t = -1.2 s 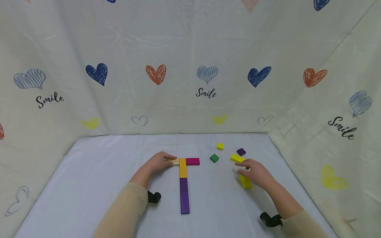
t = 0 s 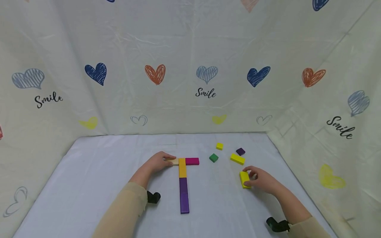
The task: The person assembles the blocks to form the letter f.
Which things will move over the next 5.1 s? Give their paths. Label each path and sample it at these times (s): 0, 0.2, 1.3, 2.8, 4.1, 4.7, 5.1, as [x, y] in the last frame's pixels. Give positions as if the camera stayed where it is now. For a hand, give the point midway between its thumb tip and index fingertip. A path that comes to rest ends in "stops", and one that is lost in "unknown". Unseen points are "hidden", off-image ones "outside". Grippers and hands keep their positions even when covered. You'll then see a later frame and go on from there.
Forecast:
long yellow block: [245, 180] [244, 179] [245, 179] [194, 147] [182, 151] stops
right hand: [249, 179] [250, 177] [249, 176] [199, 143] [186, 149] stops

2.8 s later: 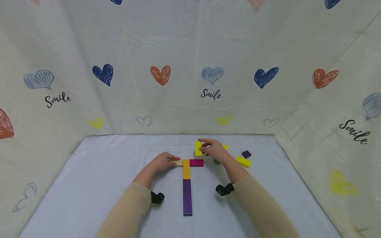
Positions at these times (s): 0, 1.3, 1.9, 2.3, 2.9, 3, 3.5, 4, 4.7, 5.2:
long yellow block: [198, 149] [186, 153] stops
right hand: [204, 145] [190, 151] [191, 152] [191, 151] [200, 151] [203, 151] [221, 154] [238, 157] [247, 161] [248, 163]

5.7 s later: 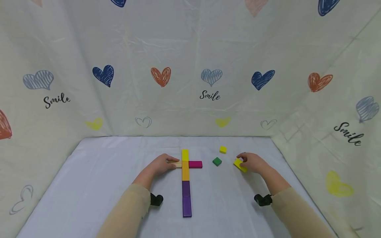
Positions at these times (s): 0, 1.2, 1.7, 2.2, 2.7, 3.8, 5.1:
long yellow block: [240, 165] [223, 151] [207, 145] [194, 143] [189, 143] stops
right hand: [244, 163] [228, 147] [212, 141] [198, 139] [195, 140] [195, 144] [205, 142]

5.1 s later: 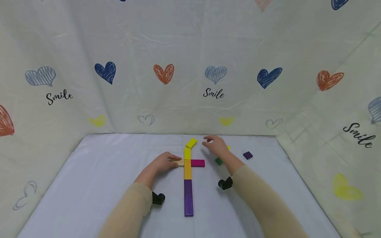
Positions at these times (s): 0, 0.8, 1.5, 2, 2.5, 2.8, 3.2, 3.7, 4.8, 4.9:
green square block: [218, 161] [218, 161] [219, 160] [217, 156] [211, 146] [206, 142] [203, 139] stops
right hand: [208, 141] [225, 158] [224, 161] [224, 157] [217, 147] [213, 144] [209, 140] stops

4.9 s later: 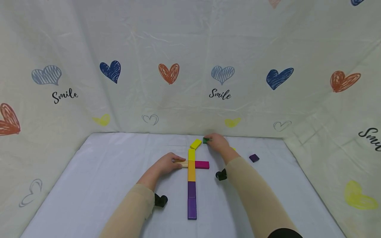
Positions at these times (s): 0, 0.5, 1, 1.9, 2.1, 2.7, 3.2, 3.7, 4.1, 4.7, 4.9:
small yellow square block: [235, 149] [235, 149] [235, 149] [235, 149] [235, 149] [235, 149] [231, 150] [230, 149] [224, 145] [214, 142] [212, 141]
right hand: [212, 140] [210, 141] [210, 140] [217, 141] [223, 142] [241, 147] [237, 151] [235, 149] [230, 146] [219, 143] [218, 143]

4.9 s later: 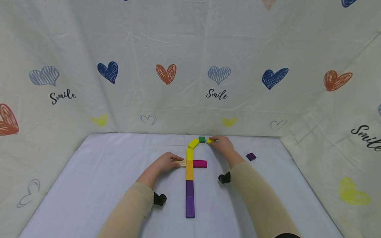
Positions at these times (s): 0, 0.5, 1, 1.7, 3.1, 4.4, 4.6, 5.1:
dark purple square block: [251, 157] [251, 157] [251, 157] [251, 157] [251, 156] [233, 153] [226, 151] [215, 149]
right hand: [215, 142] [214, 142] [215, 142] [224, 141] [255, 157] [239, 153] [232, 151] [221, 150]

